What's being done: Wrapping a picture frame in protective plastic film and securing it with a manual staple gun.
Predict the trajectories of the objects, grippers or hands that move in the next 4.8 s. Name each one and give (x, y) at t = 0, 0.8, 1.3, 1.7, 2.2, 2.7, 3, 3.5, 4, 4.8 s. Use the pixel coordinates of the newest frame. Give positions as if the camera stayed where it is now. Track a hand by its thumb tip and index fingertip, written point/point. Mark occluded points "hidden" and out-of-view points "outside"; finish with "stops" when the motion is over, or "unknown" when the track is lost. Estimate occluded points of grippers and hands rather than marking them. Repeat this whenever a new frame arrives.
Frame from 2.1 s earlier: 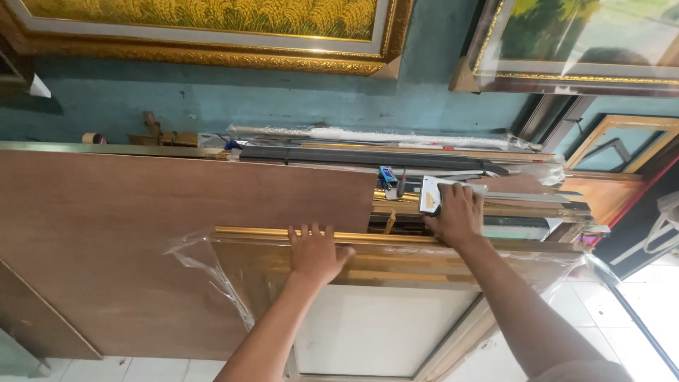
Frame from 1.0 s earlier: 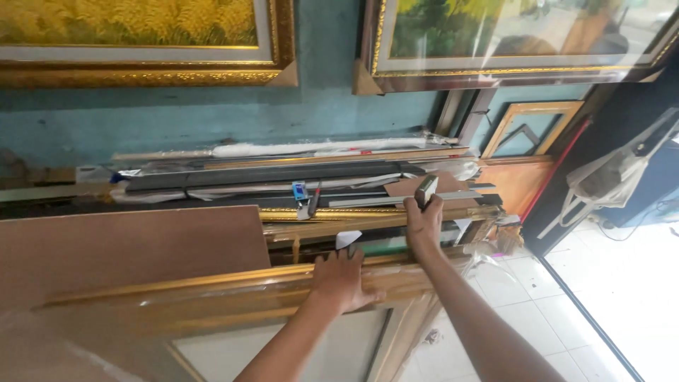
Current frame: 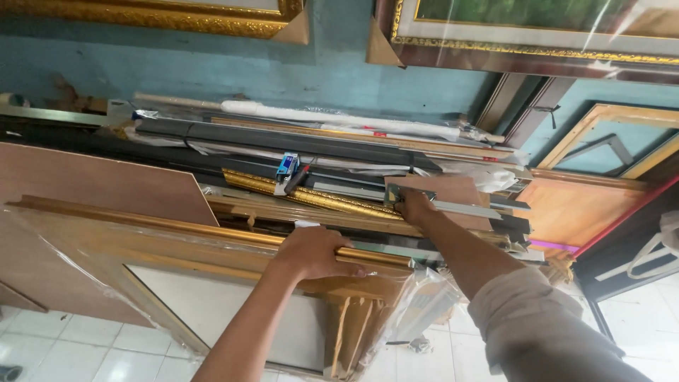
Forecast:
gold picture frame wrapped in plastic film: (228, 308) (212, 318) (207, 341) (220, 335) (221, 337) (218, 335) (221, 332) (233, 320) (248, 306) (217, 329)
metal staple gun: (403, 195) (406, 198) (406, 198) (406, 198) (406, 198) (406, 198) (406, 198) (406, 196) (400, 191) (415, 311)
left hand: (362, 271)/(351, 254) (385, 283)/(391, 247) (387, 298)/(388, 261) (385, 294)/(387, 258) (396, 280)/(390, 258) (397, 279)/(391, 261) (396, 278)/(391, 257) (398, 283)/(390, 263) (395, 275)/(385, 254) (390, 271)/(381, 255)
right hand: (394, 206)/(397, 198) (446, 285)/(444, 289) (391, 291)/(397, 282) (411, 288)/(401, 291) (399, 283)/(403, 279) (411, 287)/(403, 281) (413, 287)/(403, 285) (406, 214)/(410, 197) (379, 211)/(404, 190) (395, 328)/(423, 303)

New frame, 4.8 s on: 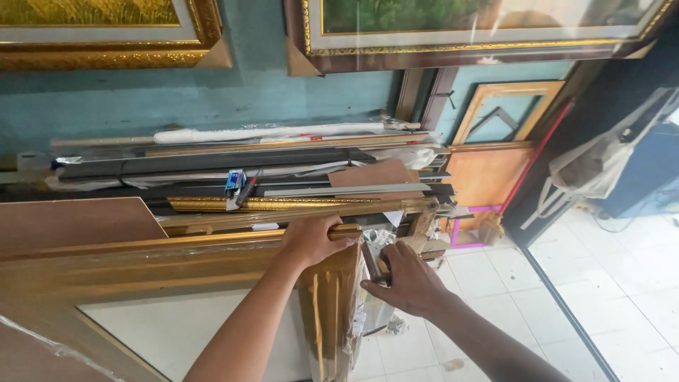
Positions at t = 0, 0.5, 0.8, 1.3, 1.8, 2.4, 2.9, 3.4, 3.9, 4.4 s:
gold picture frame wrapped in plastic film: (202, 334) (189, 344) (189, 344) (184, 349) (186, 346) (181, 347) (187, 341) (226, 317) (230, 313) (205, 345)
metal staple gun: (377, 265) (372, 265) (374, 264) (362, 261) (350, 264) (348, 265) (386, 238) (371, 175) (370, 183) (370, 183)
left hand: (351, 241)/(340, 232) (361, 250)/(342, 242) (351, 253)/(343, 232) (330, 244)/(316, 228) (334, 249)/(316, 222) (327, 252)/(317, 236) (336, 244)/(314, 232) (338, 251)/(315, 238) (339, 256)/(313, 245) (323, 258)/(302, 243)
right hand: (364, 286)/(384, 262) (360, 288)/(382, 264) (366, 285)/(383, 264) (357, 284)/(368, 261) (347, 285)/(359, 260) (343, 290)/(359, 261) (368, 257)/(393, 235) (355, 191)/(374, 176) (323, 200)/(317, 189) (278, 231)/(287, 240)

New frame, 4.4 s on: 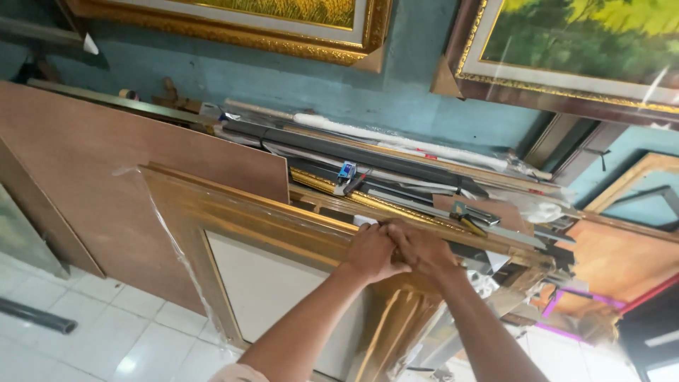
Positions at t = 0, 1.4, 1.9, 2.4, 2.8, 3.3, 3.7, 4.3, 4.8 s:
gold picture frame wrapped in plastic film: (289, 297) (272, 313) (280, 304) (278, 294) (272, 299) (254, 294) (253, 294) (254, 297) (259, 305)
left hand: (410, 269)/(392, 248) (274, 243)/(282, 212) (279, 238)/(286, 206) (180, 221)/(190, 172) (206, 221)/(193, 177) (202, 227)/(180, 177) (190, 226)/(170, 181) (355, 297)/(358, 235) (438, 308)/(445, 286)
right hand: (385, 226)/(384, 238) (379, 242)/(390, 255) (383, 235)/(396, 241) (408, 237)/(428, 254) (432, 251)/(427, 255) (418, 253)/(413, 260) (405, 248)/(400, 255) (395, 260)/(397, 251) (440, 316)/(464, 290)

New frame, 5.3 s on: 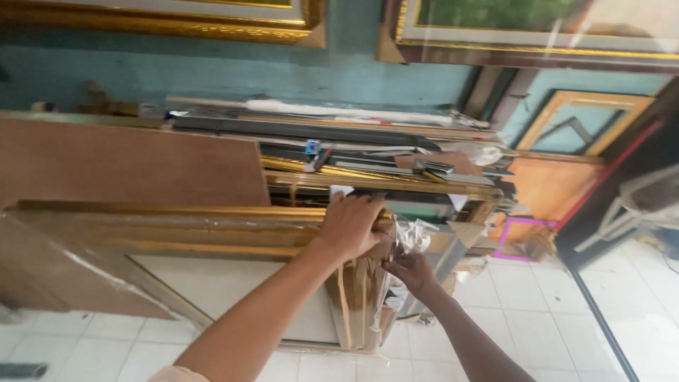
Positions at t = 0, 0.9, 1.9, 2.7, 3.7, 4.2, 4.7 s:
gold picture frame wrapped in plastic film: (228, 289) (82, 291) (102, 260) (197, 279) (279, 287) (206, 272) (205, 266)
left hand: (386, 244)/(380, 216) (126, 202)/(153, 190) (166, 244)/(171, 245) (127, 258)/(157, 226) (267, 248)/(272, 233) (202, 190)/(203, 172) (125, 171)/(119, 175)
right hand: (381, 265)/(390, 266) (165, 234)/(179, 212) (240, 295)/(253, 287) (218, 224)/(252, 200) (268, 245)/(288, 217) (229, 159)/(234, 111) (235, 190)/(244, 164)

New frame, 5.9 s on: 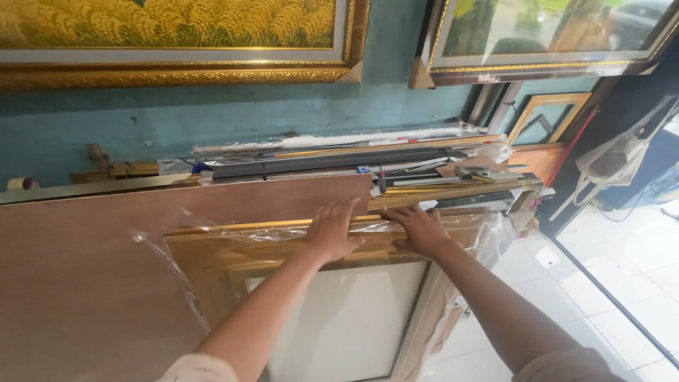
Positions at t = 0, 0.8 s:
left hand: (364, 244)/(359, 197) (351, 248)/(346, 212)
right hand: (395, 246)/(384, 217) (448, 232)/(443, 221)

